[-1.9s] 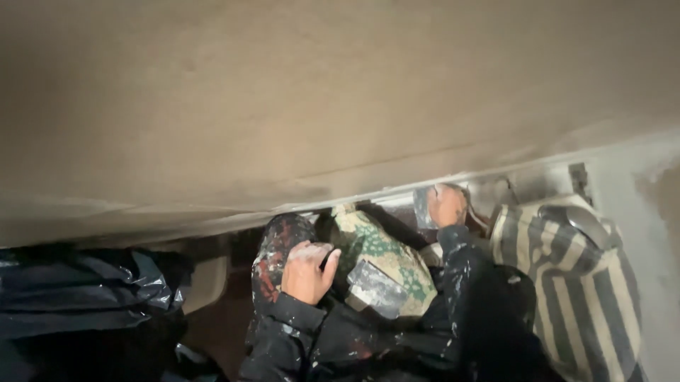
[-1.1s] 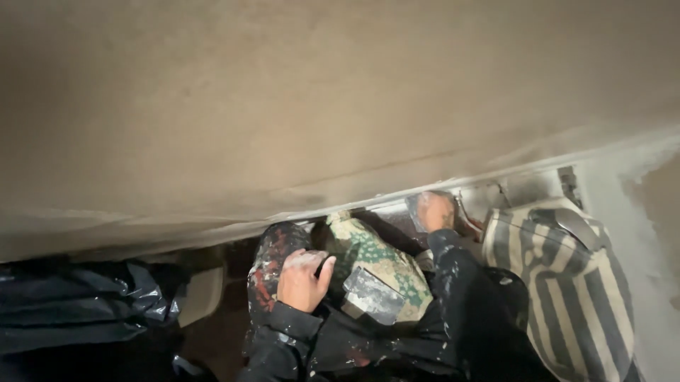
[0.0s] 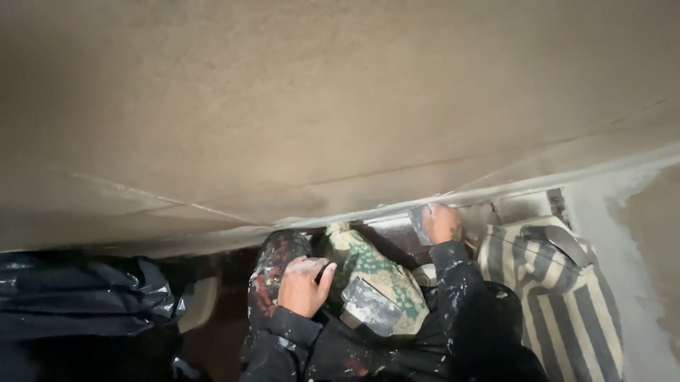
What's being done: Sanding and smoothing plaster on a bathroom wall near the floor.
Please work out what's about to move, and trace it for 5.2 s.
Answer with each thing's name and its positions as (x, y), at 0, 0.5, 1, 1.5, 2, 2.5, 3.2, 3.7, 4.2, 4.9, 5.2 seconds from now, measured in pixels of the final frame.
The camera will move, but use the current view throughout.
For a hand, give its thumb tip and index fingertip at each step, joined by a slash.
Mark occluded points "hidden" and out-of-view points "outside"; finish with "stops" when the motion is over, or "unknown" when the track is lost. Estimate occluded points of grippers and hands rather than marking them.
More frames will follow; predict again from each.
flat grey metal scraper: (422, 224) (425, 226) (422, 224) (400, 238) (401, 234) (409, 230) (416, 225) (417, 224) (427, 225) (406, 235) (399, 245)
left hand: (334, 266)/(328, 265) (331, 270)/(325, 267) (339, 252)/(331, 251) (341, 258)/(336, 255) (389, 240)/(393, 233) (395, 228)/(403, 230) (402, 220)/(413, 227) (403, 219)/(414, 221) (408, 217)/(420, 221) (401, 230)/(405, 232) (396, 238)/(391, 232)
right hand: (426, 207)/(431, 207) (424, 209)/(432, 205) (420, 215)/(426, 216) (408, 233)/(410, 234) (400, 231)/(398, 232) (403, 230)/(408, 222) (401, 228)/(403, 225) (412, 270)/(414, 266) (406, 225)/(408, 222) (423, 227)/(422, 226) (419, 243)/(417, 245)

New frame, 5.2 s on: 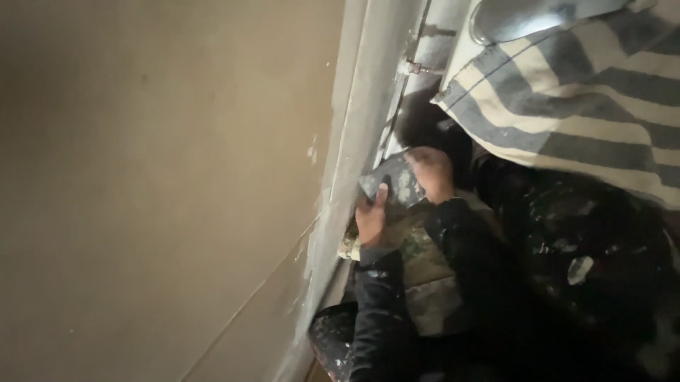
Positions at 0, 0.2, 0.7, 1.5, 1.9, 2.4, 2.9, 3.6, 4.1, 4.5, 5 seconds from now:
flat grey metal scraper: (393, 181) (387, 181) (387, 175) (386, 178) (383, 182) (381, 188) (388, 186) outside outside outside outside
left hand: (381, 186)/(372, 180) (388, 193)/(390, 185) (398, 186)/(398, 173) (404, 191)/(400, 175) (401, 196)/(399, 180) (398, 199)/(396, 192) (387, 216)/(389, 207) outside/(463, 372) unknown
right hand: (408, 152)/(410, 152) (398, 158)/(399, 156) (392, 164)/(393, 163) (393, 172)/(386, 166) (389, 175)/(384, 170) (385, 180)/(384, 179) (402, 154)/(399, 156) unknown

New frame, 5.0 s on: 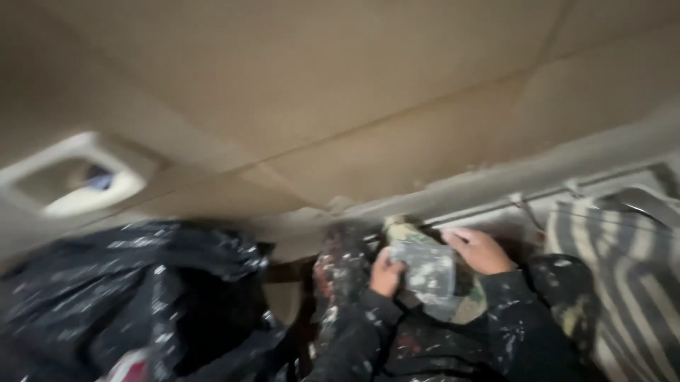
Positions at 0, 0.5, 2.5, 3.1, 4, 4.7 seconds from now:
flat grey metal scraper: (423, 267) (439, 241) (521, 365) (505, 319) (492, 363) (484, 308)
left hand: (404, 265)/(401, 248) (431, 253)/(408, 220) (504, 362)/(494, 360) (490, 325)/(481, 312) (468, 371)/(456, 361) (472, 307)/(468, 302)
right hand: (447, 237)/(445, 233) (445, 246)/(440, 238) (532, 372)/(566, 368) (525, 334)/(543, 328) (510, 381)/(538, 375) (496, 311)/(499, 301)

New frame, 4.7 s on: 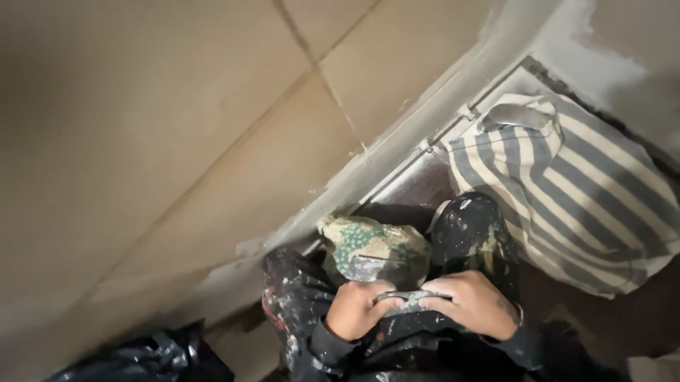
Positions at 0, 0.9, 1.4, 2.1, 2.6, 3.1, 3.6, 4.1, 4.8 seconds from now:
flat grey metal scraper: (411, 302) (411, 248) (404, 255) (391, 205) (382, 216) (375, 198) (373, 200) (373, 199) (370, 205)
left hand: (400, 305)/(395, 300) (397, 254)/(391, 259) (380, 254)/(378, 249) (373, 238)/(369, 234) (387, 216)/(381, 220) (373, 197)/(367, 205) (376, 193)/(372, 197) (377, 194)/(375, 206) (374, 204)/(370, 206)
right hand: (423, 302)/(424, 290) (417, 231)/(413, 228) (412, 256)/(412, 248) (392, 204)/(395, 206) (391, 207)/(388, 204) (390, 191)/(380, 190) (382, 198)/(376, 197) (381, 197)/(374, 197) (378, 201)/(369, 198)

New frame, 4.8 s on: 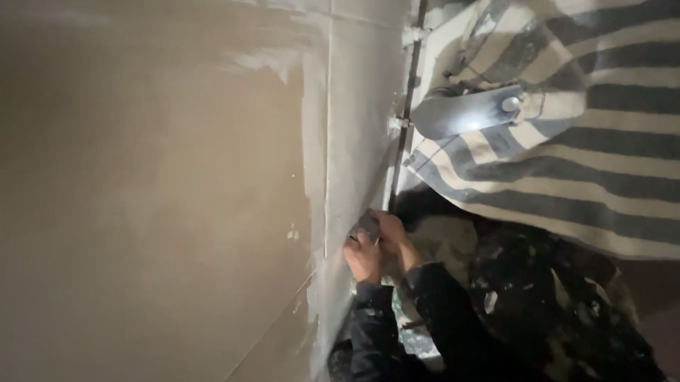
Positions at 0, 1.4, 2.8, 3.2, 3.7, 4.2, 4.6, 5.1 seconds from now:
flat grey metal scraper: (365, 228) (382, 227) (388, 220) (390, 227) (386, 221) (382, 224) (379, 227) (372, 229)
left hand: (366, 234)/(365, 235) (379, 229)/(379, 233) (383, 218)/(379, 217) (387, 224)/(380, 218) (391, 227)/(386, 225) (386, 228)/(379, 226) (384, 233)/(377, 232) (378, 235)/(374, 235)
right hand: (373, 210)/(363, 213) (384, 212)/(379, 215) (396, 208)/(387, 211) (394, 212)/(387, 218) (395, 209)/(383, 209) (388, 212)/(375, 210) (378, 227)/(372, 218) (376, 211)/(368, 218)

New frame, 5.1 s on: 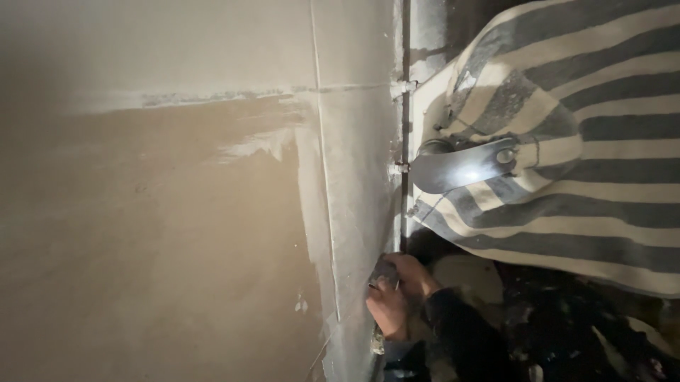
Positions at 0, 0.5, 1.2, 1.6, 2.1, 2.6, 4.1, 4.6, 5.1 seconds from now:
flat grey metal scraper: (384, 274) (379, 279) (371, 287) (382, 282) (370, 287) (375, 283) (345, 314) (355, 300) (373, 290)
left hand: (390, 280)/(386, 280) (390, 296)/(378, 286) (380, 307)/(373, 306) (380, 292)/(384, 296) (376, 299)/(373, 298) (381, 296)/(372, 291) (356, 346)/(337, 323) (363, 325)/(353, 309) (379, 302)/(373, 297)
right hand: (386, 255)/(378, 263) (382, 258)/(377, 260) (379, 276)/(373, 271) (387, 264)/(380, 268) (380, 280)/(377, 271) (382, 271)/(376, 270) (357, 288)/(352, 290) (367, 276)/(361, 279) (381, 268)/(375, 264)

